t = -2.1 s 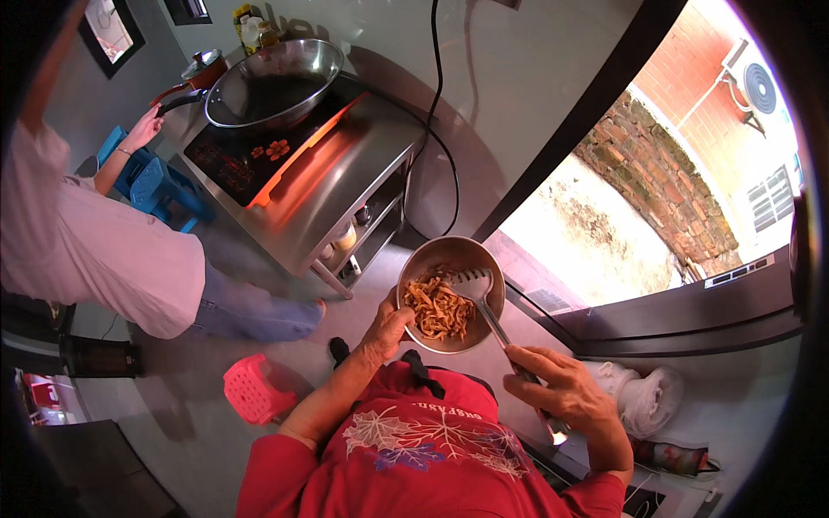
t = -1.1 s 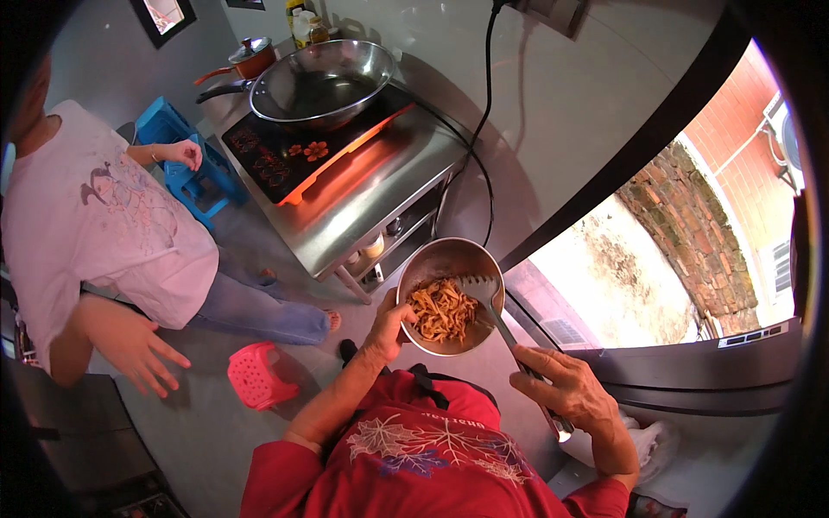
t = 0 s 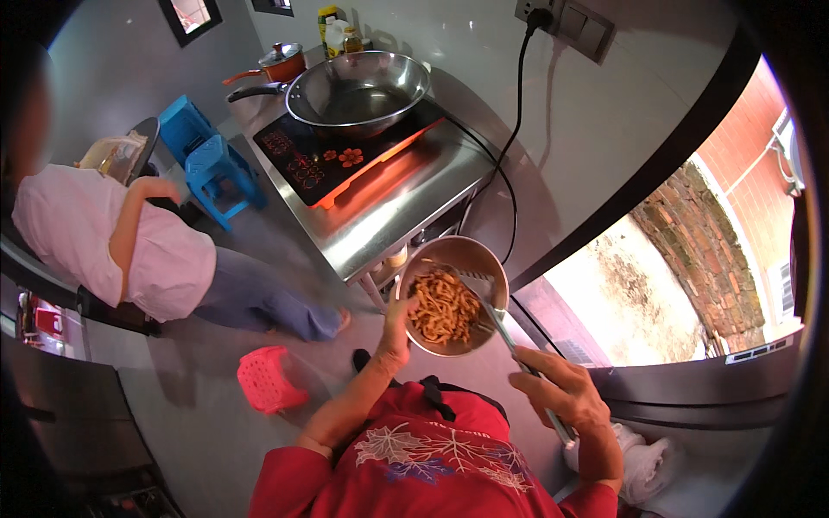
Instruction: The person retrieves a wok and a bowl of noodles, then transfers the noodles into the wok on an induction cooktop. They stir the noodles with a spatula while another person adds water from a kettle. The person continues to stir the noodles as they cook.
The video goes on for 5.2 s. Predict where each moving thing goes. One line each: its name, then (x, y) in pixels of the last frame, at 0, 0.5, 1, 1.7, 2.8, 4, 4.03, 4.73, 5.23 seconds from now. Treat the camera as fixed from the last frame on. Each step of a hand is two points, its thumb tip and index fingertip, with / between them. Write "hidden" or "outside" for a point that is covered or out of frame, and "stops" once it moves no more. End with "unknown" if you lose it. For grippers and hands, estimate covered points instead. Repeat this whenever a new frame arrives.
large steel mixing bowl: (451, 295) (385, 277) (315, 250) (301, 249) (280, 230) (363, 65) (363, 63) (344, 76) (342, 76)
slotted metal spatula: (510, 346) (426, 371) (330, 325) (297, 322) (279, 281) (421, 135) (420, 135) (367, 80) (350, 97)
left hand: (407, 298)/(418, 288) (341, 275)/(353, 261) (271, 247)/(292, 236) (254, 245)/(277, 235) (240, 238)/(255, 228) (342, 78)/(345, 50) (343, 77)/(346, 49) (307, 87)/(310, 66) (305, 83)/(313, 66)
right hand: (525, 399)/(515, 380) (448, 436)/(433, 417) (353, 375)/(330, 360) (318, 365)/(294, 351) (307, 319)/(287, 313) (447, 167)/(442, 165) (445, 165)/(440, 164) (372, 108)/(362, 85) (365, 128)/(352, 109)

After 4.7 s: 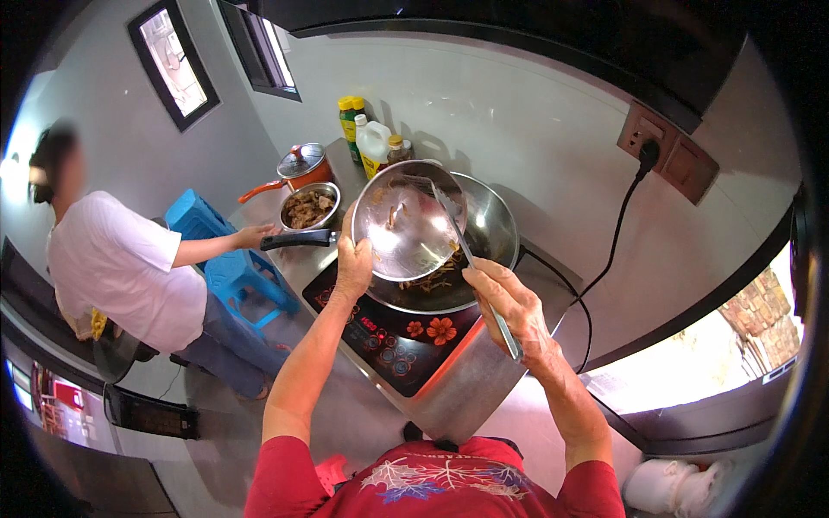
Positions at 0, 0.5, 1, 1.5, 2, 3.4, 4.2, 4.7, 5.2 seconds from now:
slotted metal spatula: (471, 265) (455, 292) (474, 295) (485, 295) (502, 267) (492, 336) (491, 332) (523, 306) (483, 320)
left hand: (364, 238)/(361, 205) (363, 234)/(365, 205) (372, 219)/(373, 200) (370, 218)/(371, 197) (386, 222)/(376, 192) (383, 226)/(364, 197) (373, 230)/(356, 201) (363, 235)/(347, 207) (373, 237)/(356, 208)
right hand: (482, 302)/(471, 278) (481, 335)/(464, 314) (495, 339)/(475, 317) (512, 334)/(490, 317) (525, 319)/(512, 303) (516, 374)/(501, 357) (511, 375)/(501, 357) (530, 341)/(521, 318) (500, 352)/(486, 332)

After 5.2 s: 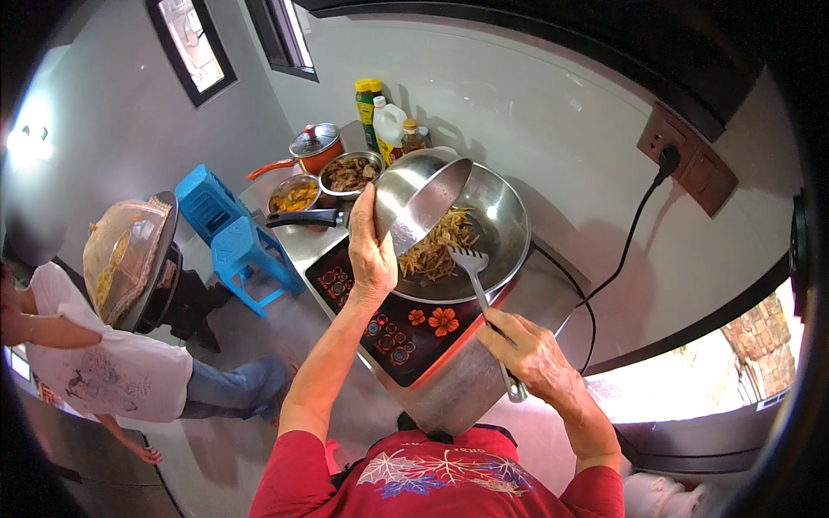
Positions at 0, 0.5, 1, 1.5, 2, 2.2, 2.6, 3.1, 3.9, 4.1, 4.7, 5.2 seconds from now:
large steel mixing bowl: (420, 199) (387, 188) (313, 232) (277, 303) (285, 248) (294, 234) (329, 221) (519, 378) (366, 392) (390, 315) (453, 300) (477, 300)
slotted metal spatula: (488, 313) (485, 333) (491, 300) (485, 257) (475, 302) (453, 287) (456, 276) (455, 279) (453, 284) (450, 312) (440, 389) (437, 383)
left hand: (381, 218)/(366, 188) (351, 213)/(332, 191) (275, 265)/(284, 251) (254, 338)/(264, 325) (249, 275)/(266, 261) (253, 254)/(274, 246) (301, 258)/(297, 231) (456, 342)/(484, 349) (296, 361)/(329, 367) (330, 292)/(360, 294) (400, 256)/(436, 280) (423, 259)/(459, 282)
right hand: (503, 348)/(490, 326) (503, 368)/(488, 349) (512, 330)/(499, 317) (497, 286)/(482, 266) (487, 335)/(477, 319) (445, 330)/(439, 298) (426, 318)/(434, 298) (437, 367)/(450, 342) (441, 413)/(471, 387) (431, 401)/(462, 375) (435, 387)/(475, 369) (434, 383)/(454, 360)

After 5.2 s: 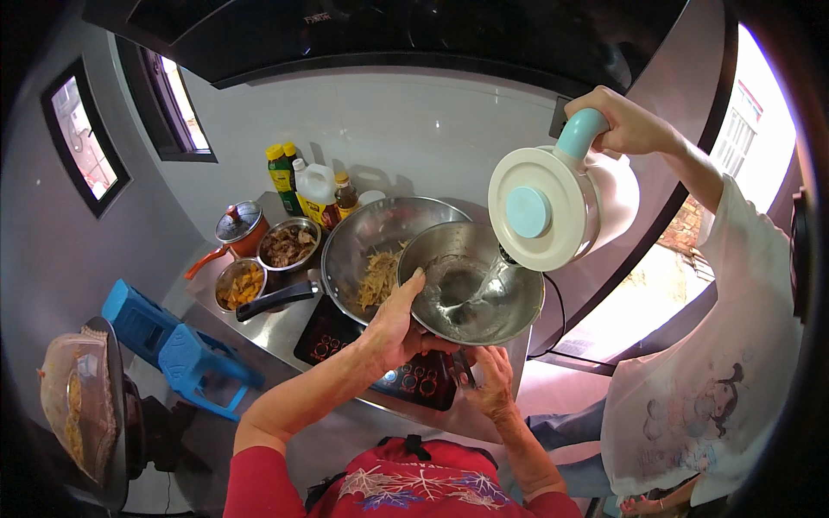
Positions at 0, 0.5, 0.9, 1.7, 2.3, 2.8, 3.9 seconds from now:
large steel mixing bowl: (470, 284) (472, 275) (395, 251) (362, 230) (412, 233) (352, 217) (225, 358)
slotted metal spatula: (464, 369) (462, 372) (468, 319) (490, 323) (483, 323) (476, 322) (417, 335)
left hand: (421, 272)/(448, 280) (418, 267)/(443, 276) (347, 254)/(367, 258) (326, 227)/(326, 198) (385, 244)/(397, 213) (328, 244)/(330, 230) (220, 389)/(224, 379)
right hand: (459, 372)/(468, 343) (449, 368)/(447, 342) (468, 346)/(469, 327) (498, 350)/(500, 331) (494, 351)/(493, 334) (486, 352)/(481, 335) (437, 375)/(425, 358)

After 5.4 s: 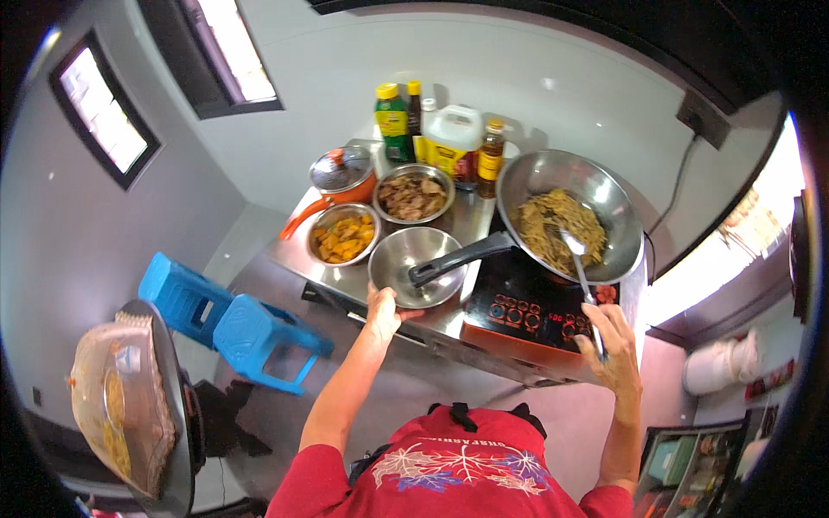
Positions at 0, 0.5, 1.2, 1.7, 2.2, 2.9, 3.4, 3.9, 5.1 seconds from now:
slotted metal spatula: (587, 291) (592, 278) (603, 263) (597, 260) (601, 250) (603, 235) (603, 257) (603, 257) (618, 256)
steel wok with black handle: (569, 216) (569, 216) (569, 216) (568, 215) (567, 218) (578, 219) (578, 219) (578, 219) (598, 227)
black and orange induction cooktop: (540, 291) (540, 291) (540, 291) (540, 291) (540, 291) (540, 291) (540, 291) (552, 298) (565, 303)
left hand: (395, 291)/(384, 269) (394, 272)/(397, 270) (432, 272)/(428, 246) (454, 268)/(473, 250) (449, 267)/(463, 249) (453, 266)/(463, 242) (499, 319)/(481, 280) (506, 322)/(483, 284) (478, 285)/(474, 260)
right hand: (580, 340)/(589, 308) (612, 321)/(610, 303) (629, 295)/(620, 280) (633, 290)/(625, 272) (645, 275)/(635, 260) (629, 265)/(623, 247) (635, 305)/(630, 304) (607, 300)/(598, 294) (631, 301)/(629, 267)

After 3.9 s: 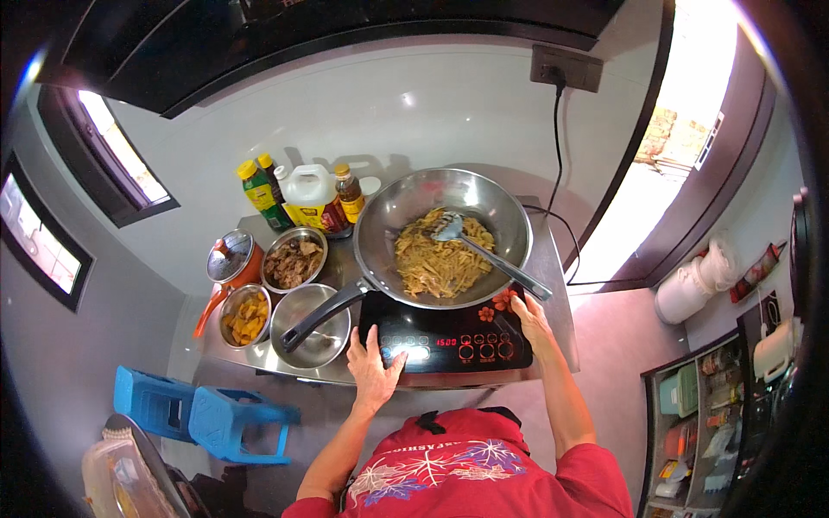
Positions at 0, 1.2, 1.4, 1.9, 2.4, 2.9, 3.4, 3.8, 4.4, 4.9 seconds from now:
slotted metal spatula: (494, 258) (497, 256) (495, 257) (490, 261) (517, 275) (520, 297) (502, 288) (489, 297) (512, 283) (485, 251)
steel wok with black handle: (442, 238) (452, 240) (451, 240) (454, 238) (452, 236) (457, 238) stops
left hand: (407, 355)/(372, 327) (349, 337)/(336, 316) (346, 330)/(336, 310) (348, 326)/(340, 306) (336, 331)/(326, 310) (333, 340)/(321, 315) (333, 347)/(316, 319) (321, 352)/(302, 328) (365, 360)/(353, 347) (440, 382)/(426, 359)
right hand: (513, 297)/(503, 293) (529, 294)/(514, 261) (529, 293)/(518, 262) (521, 293)/(520, 274) (547, 304)/(545, 298) (554, 326)/(554, 321) (527, 317)/(530, 311) (526, 330)/(525, 317) (552, 311)/(541, 291) (518, 267)/(508, 251)

